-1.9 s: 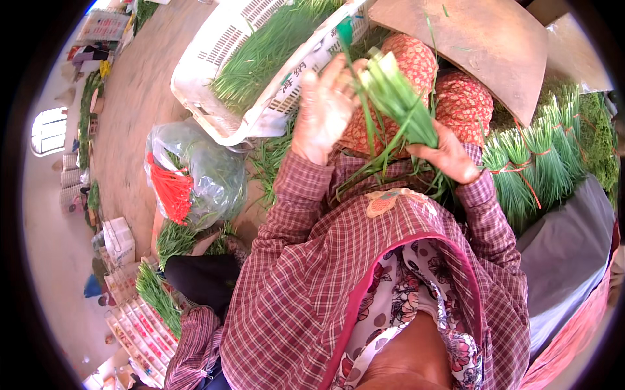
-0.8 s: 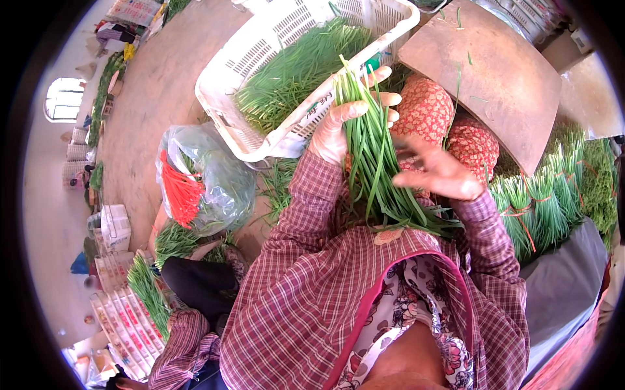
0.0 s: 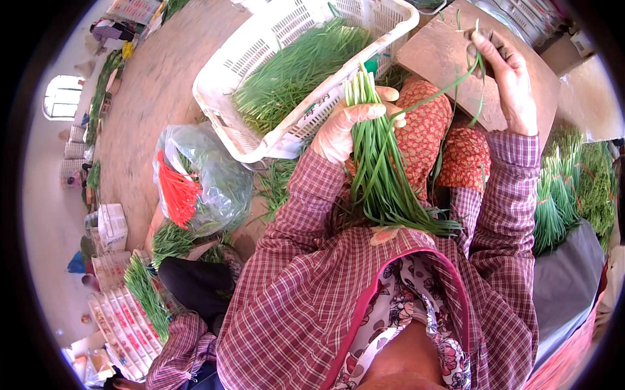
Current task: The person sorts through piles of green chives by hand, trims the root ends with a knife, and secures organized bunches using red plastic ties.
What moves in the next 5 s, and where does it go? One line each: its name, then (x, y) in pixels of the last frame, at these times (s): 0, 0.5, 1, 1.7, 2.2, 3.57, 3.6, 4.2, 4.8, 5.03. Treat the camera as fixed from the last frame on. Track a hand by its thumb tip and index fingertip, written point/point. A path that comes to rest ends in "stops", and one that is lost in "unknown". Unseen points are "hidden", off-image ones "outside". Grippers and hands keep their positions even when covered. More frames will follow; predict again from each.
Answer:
slim bunch of green chives: (377, 151) (387, 160) (386, 162) (372, 159) (366, 123) (317, 81) (310, 80) (286, 61) (288, 76) (332, 76)
left hand: (379, 110)/(392, 96) (401, 117)/(408, 111) (411, 117)/(416, 111) (379, 109)/(394, 92) (326, 34)/(338, 30) outside/(274, 7) outside/(252, 3) (178, 17)/(195, 20) (184, 10)/(185, 29) (342, 9)/(339, 11)
right hand: (475, 38)/(466, 40) (368, 85)/(353, 65) (389, 64)/(385, 58) (478, 38)/(460, 28) (349, 80)/(359, 30) (344, 104)/(342, 73) (343, 110)/(339, 83) (365, 125)/(372, 126) (360, 171)/(370, 163) (505, 210)/(503, 200)

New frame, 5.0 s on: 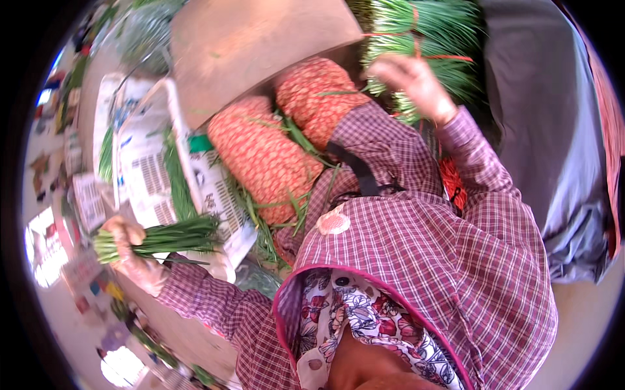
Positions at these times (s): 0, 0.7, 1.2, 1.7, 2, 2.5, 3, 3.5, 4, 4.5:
slim bunch of green chives: (164, 239) (230, 174) (226, 175) (226, 179) (175, 194) (87, 174) (104, 20) (236, 16) hidden hidden
red plastic tie: hidden hidden hidden (443, 157) (327, 28) (270, 43) stops
white plastic basket of chives: (178, 185) (178, 185) (178, 185) (178, 185) (178, 185) (178, 185) (178, 185) (178, 185) (203, 183) (203, 197)
left hand: (117, 223)/(119, 220) (230, 129)/(227, 126) (227, 128)/(225, 125) (227, 129)/(227, 128) (153, 149)/(155, 144) unknown
right hand: (376, 85)/(367, 79) (458, 158)/(460, 155) (440, 159)/(446, 155) (444, 126)/(446, 123) outside outside unknown

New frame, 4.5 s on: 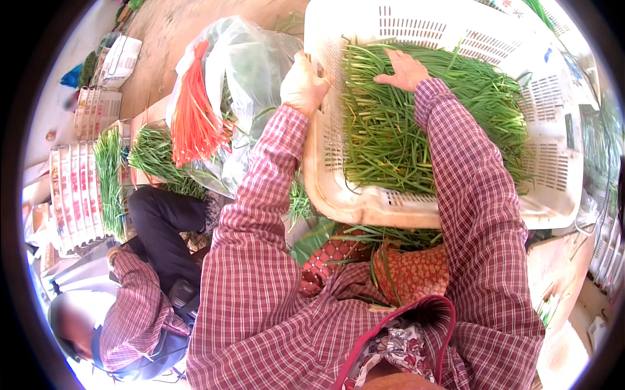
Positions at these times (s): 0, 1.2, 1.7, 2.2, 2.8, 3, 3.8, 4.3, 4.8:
thick bunch of green chives: hidden hidden (398, 102) (391, 76) (489, 101) (556, 139) (437, 279) (429, 288) (405, 245)
white plastic basket of chives: (435, 115) (435, 112) (436, 115) (444, 114) (475, 125) stops
left hand: (333, 75)/(308, 58) (332, 81)/(306, 61) (330, 80)/(309, 61) (331, 78)/(300, 52) (460, 129)/(445, 38) (544, 181)/(543, 69) (419, 306)/(437, 258) (407, 301)/(423, 269) (385, 280)/(405, 244)
right hand: (376, 78)/(388, 48) (372, 92)/(375, 72) (381, 120)/(373, 75) (389, 99)/(398, 61) (502, 85)/(507, 52) (593, 136)/(581, 87) (471, 273)/(498, 229) (541, 295)/(535, 232) (559, 263)/(535, 250)

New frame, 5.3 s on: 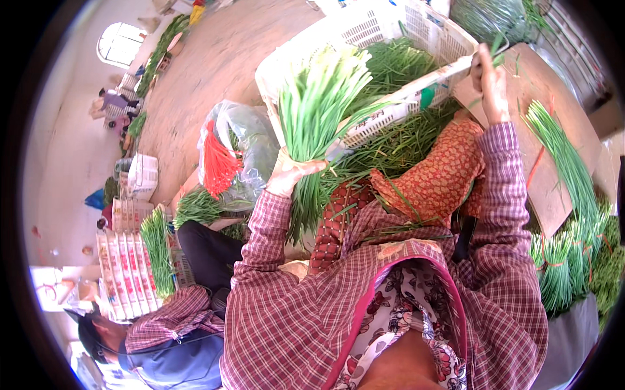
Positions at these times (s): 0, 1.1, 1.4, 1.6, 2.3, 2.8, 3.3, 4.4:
thick bunch of green chives: (312, 135) (308, 111) (303, 118) (307, 117) (298, 121) (307, 126) (304, 122) (302, 119)
left hand: (316, 167)/(318, 141) (292, 126)/(287, 89) (281, 124)/(296, 82) (279, 116)/(305, 79) (270, 119)/(294, 86) (283, 118)/(312, 87) (277, 115)/(308, 84) (279, 121)/(305, 82)
right hand: (479, 55)/(471, 66) (442, 67)/(450, 61) (360, 79)/(375, 58) (346, 88)/(359, 75) (397, 84)/(411, 75) (384, 102)/(396, 98) (371, 108)/(390, 103) (378, 125)/(375, 113)

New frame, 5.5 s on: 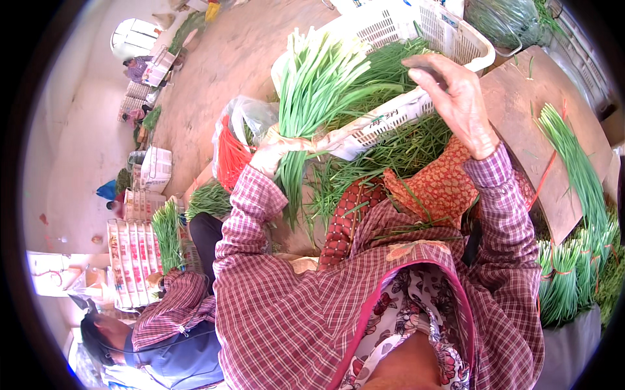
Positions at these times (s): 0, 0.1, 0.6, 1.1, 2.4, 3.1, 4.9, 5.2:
thick bunch of green chives: (303, 117) (307, 118) (324, 132) (319, 136) (326, 149) (324, 151) (309, 165) (317, 164)
left hand: (304, 145)/(308, 126) (310, 149)/(314, 130) (328, 155)/(336, 142) (321, 168)/(330, 147) (327, 181)/(339, 165) (324, 188)/(345, 153) (311, 189)/(335, 151) (321, 185)/(341, 173)
right hand: (416, 73)/(412, 64) (409, 70)/(404, 62) (356, 66)/(373, 49) (442, 48)/(448, 39) (473, 22)/(466, 23) (394, 82)/(394, 79) (374, 99)/(374, 87) (346, 95)/(350, 91)

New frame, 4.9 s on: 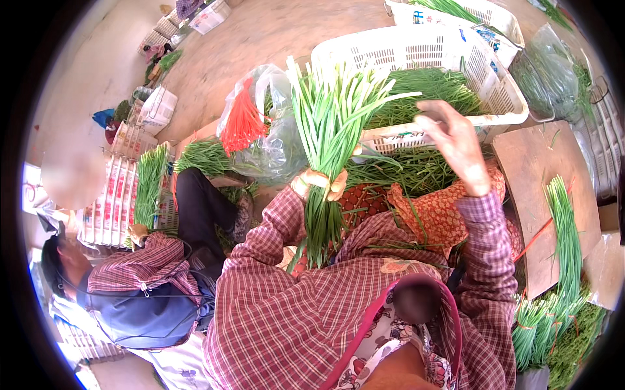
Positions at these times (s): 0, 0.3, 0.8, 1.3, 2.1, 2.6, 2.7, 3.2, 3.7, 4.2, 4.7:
thick bunch of green chives: (328, 158) (337, 160) (341, 157) (339, 160) (339, 161) (351, 142) (374, 129) (480, 155) (425, 185) (435, 188) (434, 191)
left hand: (324, 183)/(357, 152) (334, 183)/(356, 176) (333, 197)/(371, 167) (331, 196)/(373, 163) (325, 188)/(366, 153) (357, 164)/(374, 148) (384, 145)/(394, 143) (453, 176)/(451, 120) (391, 141)/(417, 123) (426, 153)/(435, 118) (426, 145)/(436, 118)
right hand: (419, 120)/(421, 107) (391, 104)/(394, 100) (470, 59)/(468, 51) (374, 132)/(371, 124) (369, 169)/(364, 151) (418, 137)/(437, 105) (407, 136)/(426, 101) (477, 135)/(467, 119) (419, 212)/(419, 177) (449, 139)/(461, 98) (460, 123)/(462, 108)

